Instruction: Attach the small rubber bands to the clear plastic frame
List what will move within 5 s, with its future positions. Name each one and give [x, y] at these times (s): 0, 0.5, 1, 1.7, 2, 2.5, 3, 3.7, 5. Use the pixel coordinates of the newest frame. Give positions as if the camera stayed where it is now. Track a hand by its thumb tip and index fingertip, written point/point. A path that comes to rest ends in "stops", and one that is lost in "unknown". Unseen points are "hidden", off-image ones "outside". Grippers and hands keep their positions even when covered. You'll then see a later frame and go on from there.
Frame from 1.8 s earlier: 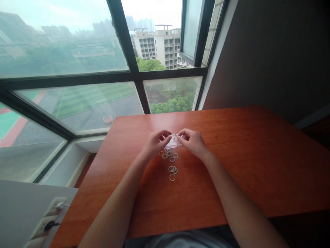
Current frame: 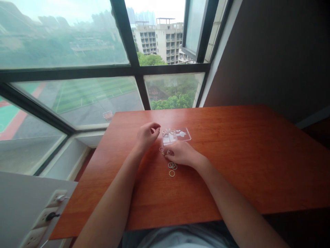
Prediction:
yellow rubber band: [164, 152] [166, 145] [172, 132] [173, 131] [173, 132] [172, 132] hidden hidden hidden
left hand: [159, 129]/[160, 128] [160, 130]/[162, 130] [168, 131]/[168, 133] [170, 131]/[169, 132] [168, 132]/[168, 132] [168, 132]/[169, 130] [166, 131]/[168, 130] [164, 133]/[164, 129] [162, 134]/[163, 128]
right hand: [168, 155]/[165, 155] [168, 149]/[167, 148] [174, 135]/[173, 135] [177, 133]/[177, 133] [177, 133]/[177, 134] [177, 134]/[176, 134] [179, 138]/[179, 140] [180, 140]/[179, 141] [169, 155]/[168, 156]

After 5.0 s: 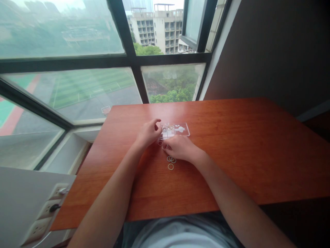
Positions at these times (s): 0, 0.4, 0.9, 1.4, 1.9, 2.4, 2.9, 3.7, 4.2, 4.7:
pale yellow rubber band: [164, 147] [164, 147] [172, 126] [173, 126] [171, 124] [169, 127] hidden hidden hidden hidden
yellow rubber band: [173, 161] [173, 161] [173, 161] [173, 161] [173, 161] [173, 161] [173, 159] [174, 127] [175, 127] [172, 125]
left hand: [160, 128]/[162, 122] [162, 128]/[163, 125] [168, 126]/[170, 123] [173, 127]/[173, 127] [166, 124]/[166, 124] [164, 125]/[166, 120] [163, 125]/[165, 121] [166, 125]/[168, 124] [174, 129]/[174, 129] [166, 124]/[166, 125]
right hand: [167, 149]/[167, 150] [167, 149]/[167, 150] [173, 126]/[174, 127] [173, 126]/[175, 127] [175, 125]/[176, 126] [173, 129]/[173, 130] [177, 157]/[172, 158] [177, 129]/[176, 128] [177, 128]/[177, 128] [179, 127]/[179, 127]

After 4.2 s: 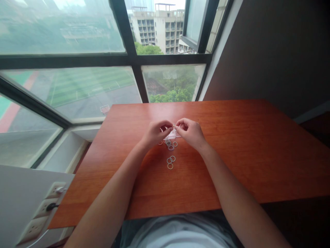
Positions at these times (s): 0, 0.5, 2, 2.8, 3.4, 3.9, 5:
yellow rubber band: [170, 166] [170, 166] [170, 159] [173, 127] [174, 126] [171, 125] hidden
white rubber band: [169, 161] [169, 161] [168, 155] [170, 154] stops
left hand: [174, 129]/[174, 129] [166, 124]/[166, 124] [163, 125]/[165, 123] [168, 125]/[169, 125] [174, 128]/[174, 129] [166, 124]/[166, 125] [158, 120]/[158, 119]
right hand: [176, 128]/[176, 128] [179, 127]/[178, 126] [172, 157]/[169, 160] [176, 128]/[175, 127] [176, 128]/[176, 127] [176, 128]/[175, 128] [170, 139]/[167, 139]

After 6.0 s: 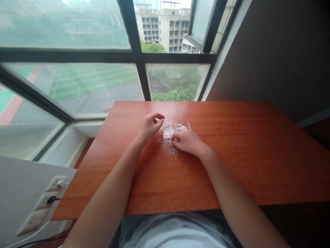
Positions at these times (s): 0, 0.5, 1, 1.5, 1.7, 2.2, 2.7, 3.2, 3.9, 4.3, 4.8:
light blue rubber band: [172, 141] [172, 142] [174, 127] [174, 127] [172, 126] [171, 126] hidden hidden hidden hidden hidden
pale blue rubber band: hidden hidden [168, 142] [168, 142] [168, 142] [168, 142] [168, 142] [165, 148] stops
left hand: [163, 120]/[165, 119] [164, 120]/[165, 120] [167, 121]/[167, 121] [174, 129]/[174, 131] [168, 126]/[169, 126] stops
right hand: [174, 142]/[173, 143] [174, 144]/[172, 146] [176, 130]/[176, 130] [177, 129]/[177, 129] [178, 128]/[177, 128] [178, 129]/[177, 129] [171, 144]/[167, 142] [171, 143]/[169, 144] [168, 149]/[166, 150] [168, 148]/[166, 149] [167, 148]/[166, 146]

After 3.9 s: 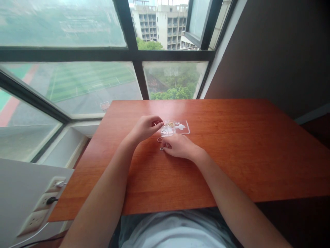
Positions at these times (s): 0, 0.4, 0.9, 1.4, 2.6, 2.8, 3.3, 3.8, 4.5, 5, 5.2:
pale blue rubber band: [162, 148] [161, 148] [161, 146] [162, 147] [165, 164] [164, 161] [165, 150] [170, 125] [171, 125] [169, 124] [167, 126]
left hand: [163, 125]/[163, 126] [163, 125]/[163, 126] [163, 125]/[163, 126] [163, 125]/[163, 126] [163, 125]/[163, 126] [162, 125]/[163, 126] [163, 125]/[163, 126] [165, 125]/[164, 127] [169, 129]/[169, 130] [163, 126]/[165, 126] [163, 126]/[164, 127]
right hand: [165, 148]/[164, 149] [165, 147]/[163, 148] [164, 147]/[164, 145] [167, 147]/[165, 148] [166, 154]/[163, 154] [167, 158]/[165, 159] [168, 147]/[167, 149] [173, 127]/[172, 127] stops

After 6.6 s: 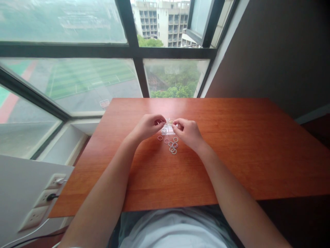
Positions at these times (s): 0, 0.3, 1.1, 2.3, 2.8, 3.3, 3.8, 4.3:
white rubber band: [171, 144] [171, 144] [171, 144] [170, 144] [170, 132] [170, 125] stops
left hand: [165, 124]/[166, 125] [167, 125]/[168, 125] [167, 126]/[167, 128] [163, 124]/[165, 125] [164, 124]/[165, 124] [170, 125]/[169, 127] [174, 127]/[173, 128] [170, 128]/[170, 130]
right hand: [173, 126]/[172, 127] [174, 126]/[172, 127] [174, 126]/[173, 126] [173, 144]/[171, 144] [172, 135]/[171, 135] [173, 129]/[172, 129] stops

